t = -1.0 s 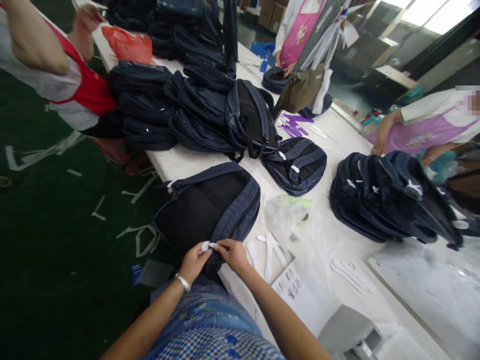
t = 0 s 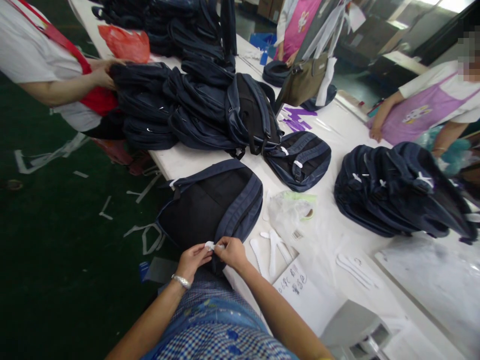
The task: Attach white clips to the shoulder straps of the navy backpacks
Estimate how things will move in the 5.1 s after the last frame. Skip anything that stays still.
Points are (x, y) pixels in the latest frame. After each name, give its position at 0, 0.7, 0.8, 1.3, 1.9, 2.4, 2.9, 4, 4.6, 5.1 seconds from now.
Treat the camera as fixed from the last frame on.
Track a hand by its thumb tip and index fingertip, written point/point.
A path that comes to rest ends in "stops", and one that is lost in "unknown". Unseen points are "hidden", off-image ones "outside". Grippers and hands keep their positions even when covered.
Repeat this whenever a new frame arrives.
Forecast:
left hand: (211, 247)/(209, 245) (210, 248)/(211, 247) (210, 247)/(211, 245) (213, 247)/(212, 246) (211, 248)/(210, 246) (209, 244)/(208, 247) (211, 245)/(209, 247) (215, 245)/(214, 240) (212, 246)/(213, 248) (214, 244)/(219, 245)

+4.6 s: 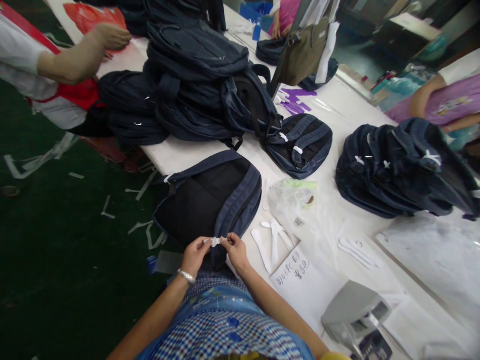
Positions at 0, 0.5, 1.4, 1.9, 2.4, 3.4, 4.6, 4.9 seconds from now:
navy backpack: (210, 200) (210, 200) (210, 200) (210, 200) (210, 200) (197, 195) (209, 194) (209, 194)
white strap clip: (215, 241) (218, 242) hidden hidden (228, 243) stops
white strap clip: (167, 179) (167, 179) (167, 179) (167, 179) (167, 179) (172, 190) (182, 203) (182, 202)
left hand: (213, 241)/(214, 241) (214, 238)/(220, 239) (195, 221)/(193, 215) unknown

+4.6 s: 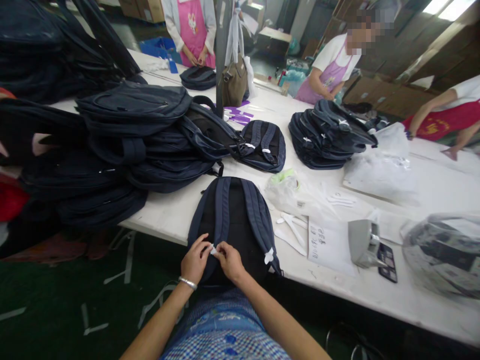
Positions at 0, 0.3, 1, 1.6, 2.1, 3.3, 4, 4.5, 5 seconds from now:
white strap clip: (213, 250) (213, 249) (213, 254) (213, 252) (214, 253) (207, 261) (211, 258) (214, 257) (219, 257)
left hand: (208, 246)/(210, 244) (205, 246)/(203, 241) (198, 250)/(201, 244) (197, 248)/(198, 240) unknown
right hand: (216, 253)/(217, 254) (222, 255)/(222, 256) (231, 260)/(225, 256) (218, 255)/(213, 256) (205, 250)/(205, 246) (199, 247)/(198, 244) (206, 248)/(202, 241) (208, 249)/(203, 247) (208, 248)/(206, 245)

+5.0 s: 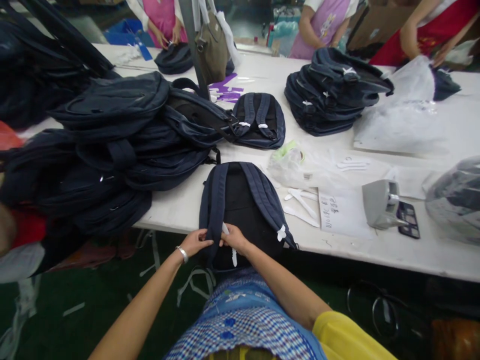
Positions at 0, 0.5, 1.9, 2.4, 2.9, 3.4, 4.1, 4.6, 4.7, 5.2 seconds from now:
white strap clip: (229, 242) (250, 249) (239, 233) (241, 242) (239, 240) (239, 253) (214, 245) (223, 249) (223, 249) (220, 246)
left hand: (215, 242)/(215, 237) (222, 245)/(224, 242) (221, 248)/(224, 239) (223, 248)/(225, 238) (223, 249)/(225, 241) (223, 247)/(224, 240) (223, 247)/(212, 235) (224, 247)/(213, 234) (224, 247)/(214, 235) (226, 246)/(218, 237)
right hand: (217, 235)/(215, 233) (247, 229)/(238, 230) (243, 237)/(240, 233) (252, 243)/(243, 241) (243, 244)/(239, 238) (228, 248)/(223, 246) (228, 248)/(228, 247) (237, 257)/(227, 251) (236, 253)/(225, 251) (230, 251)/(224, 252)

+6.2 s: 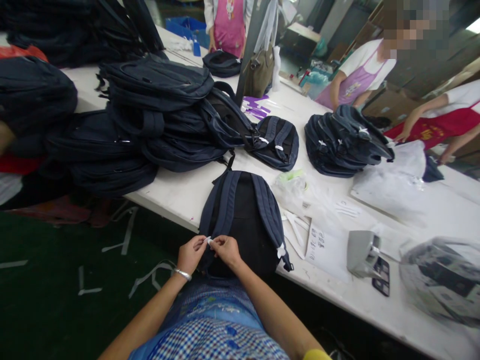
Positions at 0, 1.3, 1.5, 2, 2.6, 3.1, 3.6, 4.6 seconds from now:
right hand: (210, 241)/(211, 246) (212, 243)/(209, 246) (214, 243)/(210, 247) (223, 242)/(225, 238) (215, 245)/(222, 240) (211, 250)/(217, 241) (212, 252)/(217, 243) (280, 246)/(278, 236)

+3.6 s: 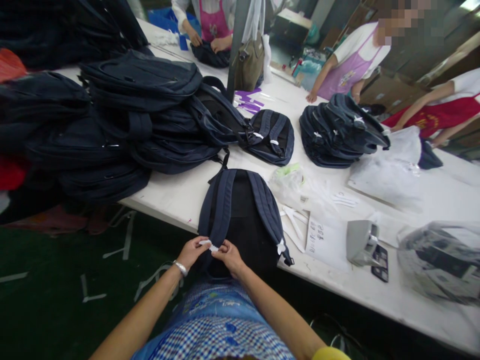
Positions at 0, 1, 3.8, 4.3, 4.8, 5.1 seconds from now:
navy backpack: (241, 219) (238, 228) (366, 127) stops
navy backpack: (269, 136) (269, 136) (308, 114) (368, 153) (233, 204) (234, 199)
left hand: (212, 243)/(210, 239) (209, 243)/(208, 241) (290, 122)/(300, 112) (309, 194)/(338, 185) (222, 257)/(242, 247) (237, 223)/(241, 220)
right hand: (212, 253)/(216, 244) (279, 242)/(277, 233) unknown

